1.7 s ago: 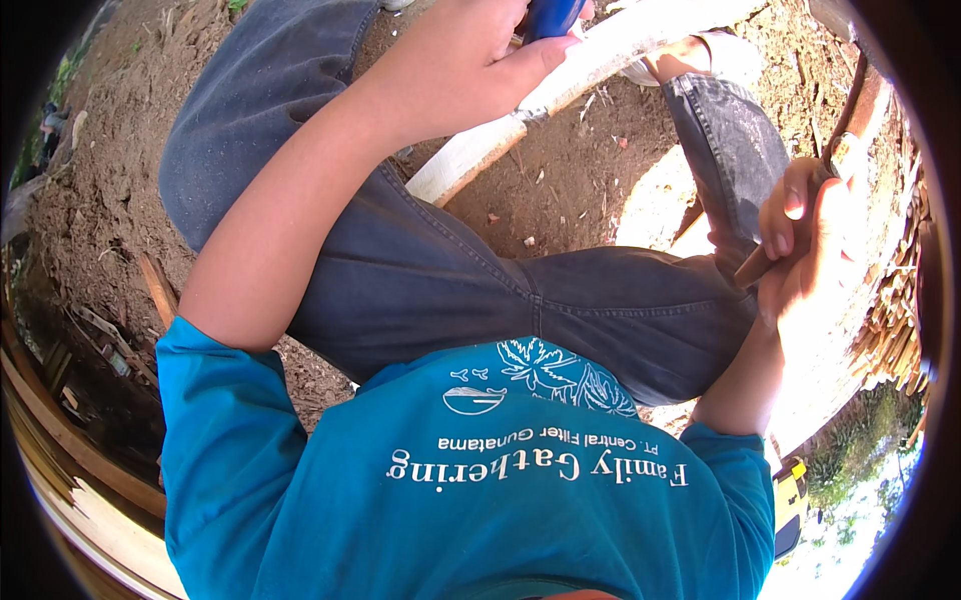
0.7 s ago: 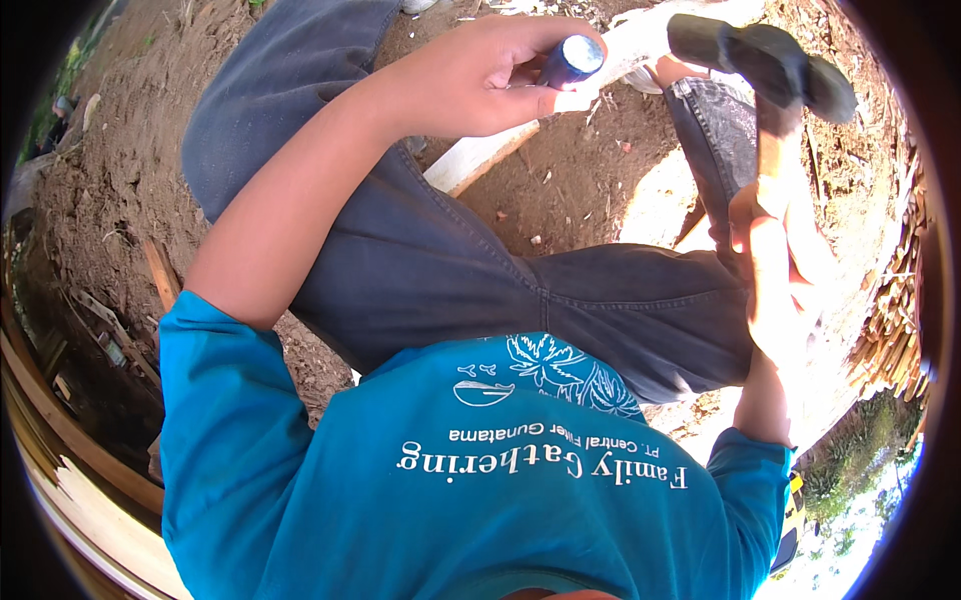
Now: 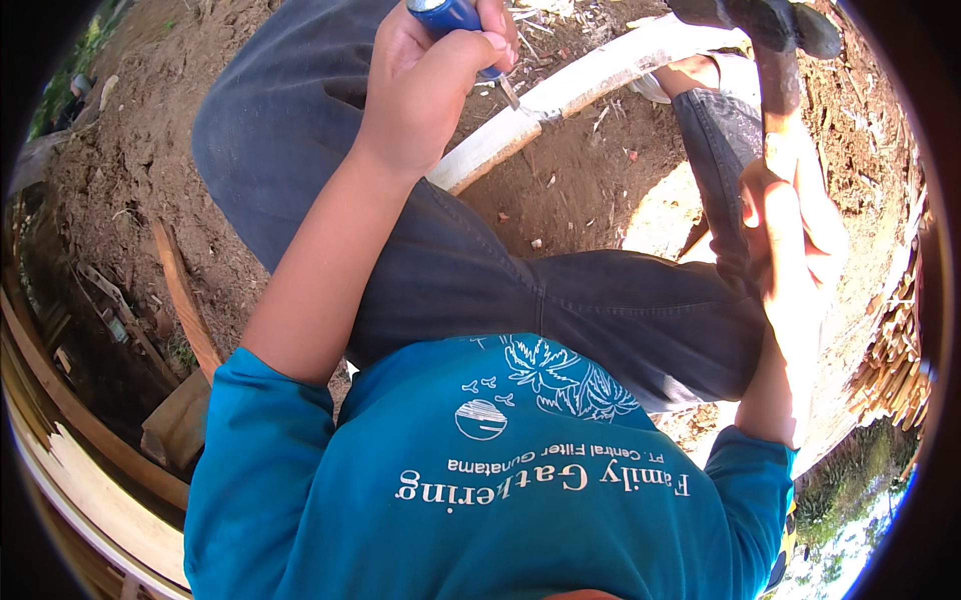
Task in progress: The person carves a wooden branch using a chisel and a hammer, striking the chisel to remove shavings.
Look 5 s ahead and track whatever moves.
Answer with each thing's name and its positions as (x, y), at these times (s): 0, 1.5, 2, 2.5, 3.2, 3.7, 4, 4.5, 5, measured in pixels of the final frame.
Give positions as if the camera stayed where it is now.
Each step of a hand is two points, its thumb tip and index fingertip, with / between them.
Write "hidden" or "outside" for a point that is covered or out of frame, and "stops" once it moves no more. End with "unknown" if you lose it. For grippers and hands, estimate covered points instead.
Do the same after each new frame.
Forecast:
blue-handled chisel: (467, 36) (505, 50) (546, 64) (605, 121) (626, 136) (626, 160) (559, 55) (492, 51) (478, 38)
hammer with wooden handle: (781, 108) (700, 108) (675, 118) (787, 193) (806, 218) (812, 228) (758, 98) (720, 73) (606, 50)
left hand: (494, 40)/(485, 24) (558, 41)/(542, 54) (584, 84)/(584, 66) (659, 134)/(627, 116) (689, 147)/(652, 133) (695, 164)/(644, 158) (611, 42)/(589, 45) outside/(514, 20) outside/(493, 9)
right hand: (753, 185)/(737, 129) (731, 197)/(728, 127) (691, 200)/(682, 101) (750, 246)/(730, 207) (771, 263)/(745, 283) (766, 259)/(742, 255) (761, 186)/(732, 142) (638, 21)/outside (620, 51)/outside

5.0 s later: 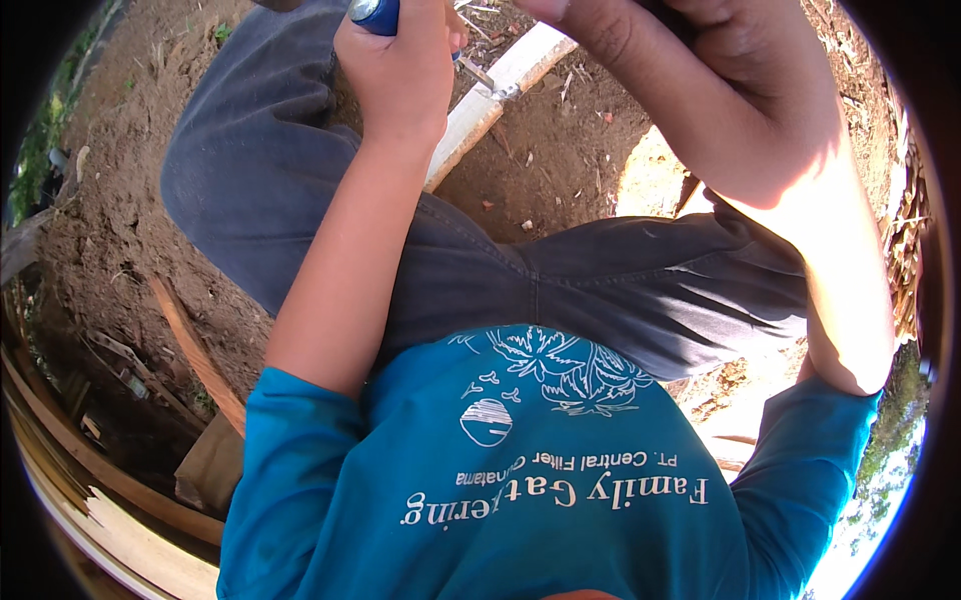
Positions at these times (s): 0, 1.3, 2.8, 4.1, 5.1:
blue-handled chisel: (410, 31) (451, 28) (512, 32) (512, 52) (486, 56)
hammer with wooden handle: (518, 3) (586, 21) (610, 15) (588, 69) (749, 103)
left hand: outside outside/(491, 21) (549, 40)/(536, 37) (525, 61)/(521, 32) (515, 56)/(501, 62)
right hand: outside (654, 34)/outside (696, 104)/(649, 34) (663, 124)/(622, 52) (699, 156)/(683, 53)

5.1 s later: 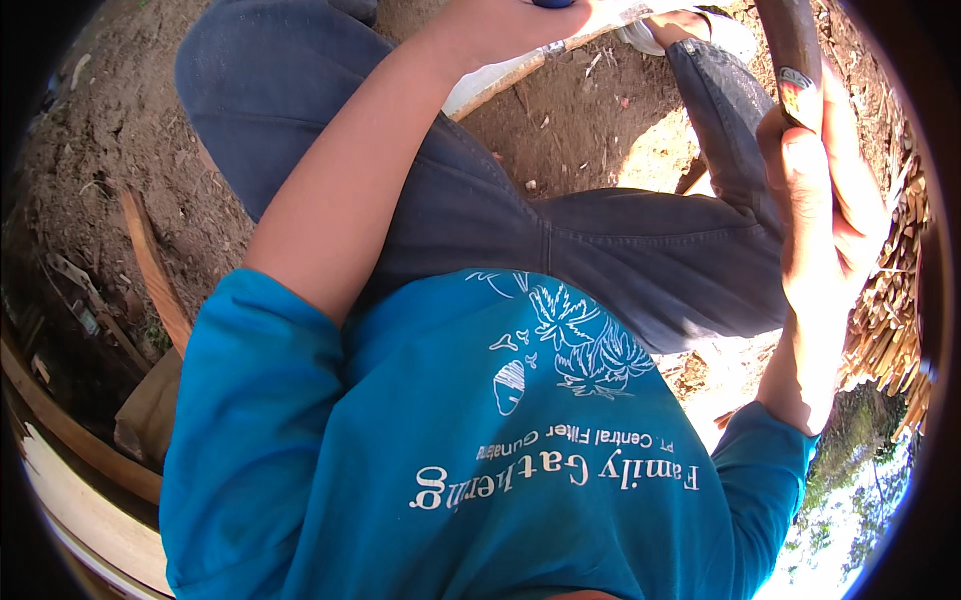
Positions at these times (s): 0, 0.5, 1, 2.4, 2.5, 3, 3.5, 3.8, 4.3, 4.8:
blue-handled chisel: (553, 3) hidden hidden outside outside outside outside outside (553, 4) outside
hammer with wooden handle: (796, 75) (721, 50) (698, 52) (677, 25) (764, 51) (762, 52) (664, 45) (617, 39) (634, 53) (685, 65)
left hand: (578, 11)/(566, 12) outside outside (588, 21)/(590, 9) (586, 16)/(581, 8) outside outside outside (589, 29)/(589, 17) outside
right hand: (754, 105)/(752, 30) (729, 106)/(720, 46) (730, 111)/(720, 43) (694, 86)/(689, 37) (714, 100)/(708, 44) (758, 109)/(761, 60) (675, 111)/(669, 60) (654, 105)/(646, 39) (675, 119)/(672, 61) (694, 129)/(699, 65)

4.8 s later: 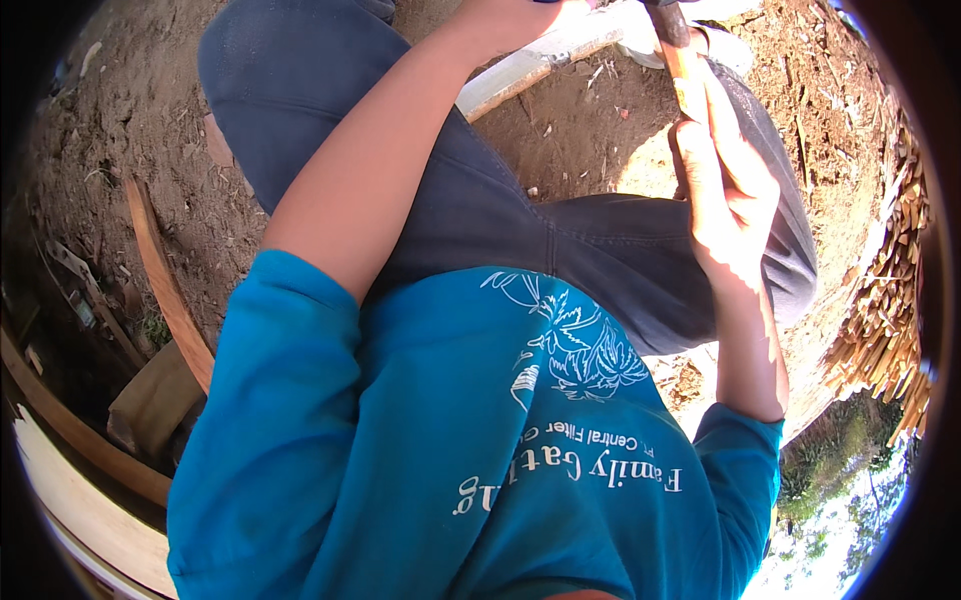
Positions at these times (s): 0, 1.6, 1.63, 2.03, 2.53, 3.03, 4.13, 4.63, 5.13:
blue-handled chisel: (550, 1) (544, 15) (546, 15) (541, 13) (540, 12) outside outside outside outside
hammer with wooden handle: (685, 75) (675, 61) (700, 64) (639, 52) (655, 49) (690, 75) (745, 75) (733, 52) (625, 46)
left hand: (567, 4)/outside (568, 15)/(583, 14) (570, 19)/(582, 17) (588, 32)/(592, 24) (585, 28)/(592, 14) outside outside/(533, 2) outside/(543, 9) outside
right hand: (692, 135)/(697, 76) (678, 127)/(672, 66) (676, 127)/(670, 65) (669, 118)/(658, 67) (663, 108)/(656, 63) (687, 131)/(690, 80) (739, 127)/(725, 85) (715, 114)/(718, 55) (647, 108)/(637, 50)

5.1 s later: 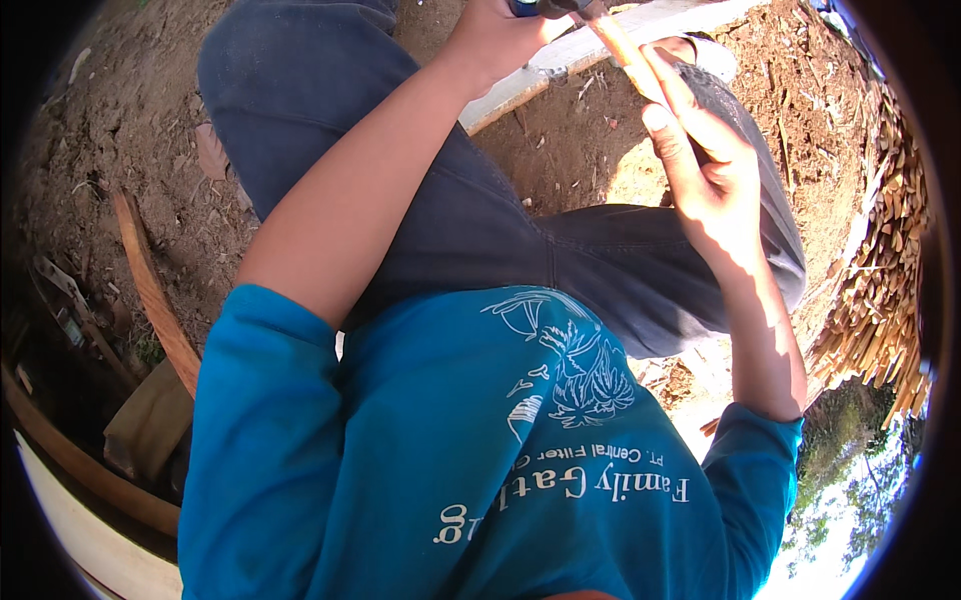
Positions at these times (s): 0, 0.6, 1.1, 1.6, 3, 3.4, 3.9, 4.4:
blue-handled chisel: (524, 9) (540, 27) (527, 19) (524, 12) (533, 20) (534, 22) (532, 19) (543, 54)
hammer with wooden handle: (632, 63) (644, 91) (627, 85) (613, 66) (613, 70) (629, 78) (611, 72) (624, 78)
left hand: (563, 10)/(569, 3) (557, 55)/(556, 38) (546, 44)/(545, 24) (564, 13)/(559, 13) (569, 41)/(566, 41) (560, 45)/(552, 42) (568, 34)/(565, 19) (555, 43)/(549, 35)
right hand: (652, 123)/(643, 67) (639, 151)/(632, 89) (636, 144)/(632, 87) (641, 122)/(638, 73) (637, 129)/(633, 87) (646, 138)/(649, 85) (619, 127)/(612, 112) (621, 120)/(616, 91)

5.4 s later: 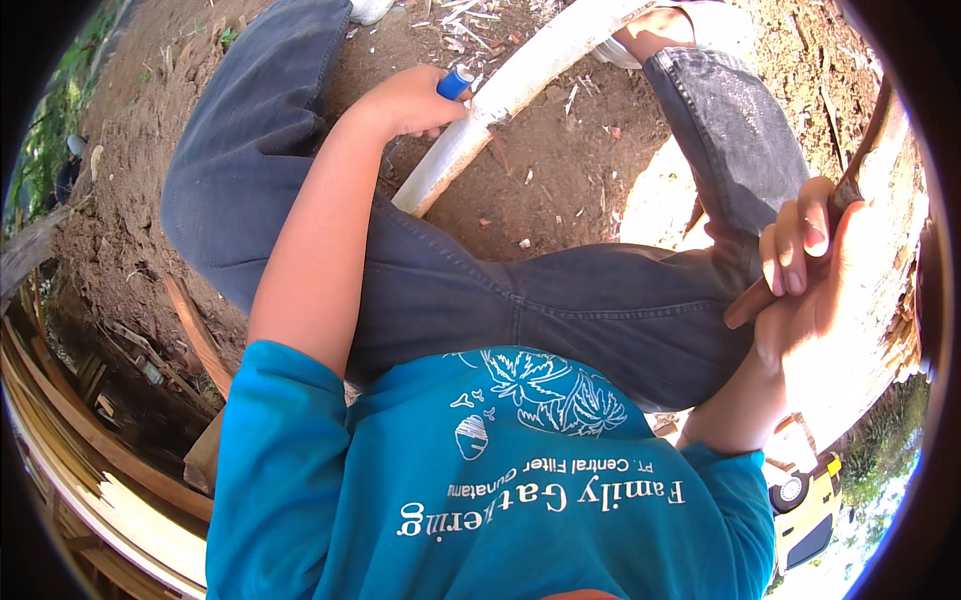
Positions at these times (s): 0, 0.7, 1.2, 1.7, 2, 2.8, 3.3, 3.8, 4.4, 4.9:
blue-handled chisel: (440, 96) (435, 95) (402, 79) (415, 34) (390, 24) (424, 34) (442, 47) (472, 51) (520, 86) (530, 96)
hammer with wooden handle: (866, 165) (850, 158) (834, 156) (839, 157) (831, 147) (815, 137) (813, 138) (727, 111) (632, 128) (650, 162)
left hand: (470, 108)/(463, 100) (468, 106)/(462, 101) (432, 87)/(419, 92) (461, 3)/(445, 15) outside (450, 17)/outside (479, 35)/(447, 19) (495, 61)/(468, 55) (538, 120)/(512, 73) (537, 129)/(534, 73)
right hand: (852, 194)/(811, 207) (834, 187)/(796, 202) (814, 187)/(781, 168) (826, 187)/(788, 193) (824, 188)/(787, 200) (810, 177)/(774, 181) (804, 179)/(773, 163) (697, 191)/(700, 111) (646, 217)/(657, 156) (666, 254)/(675, 194)

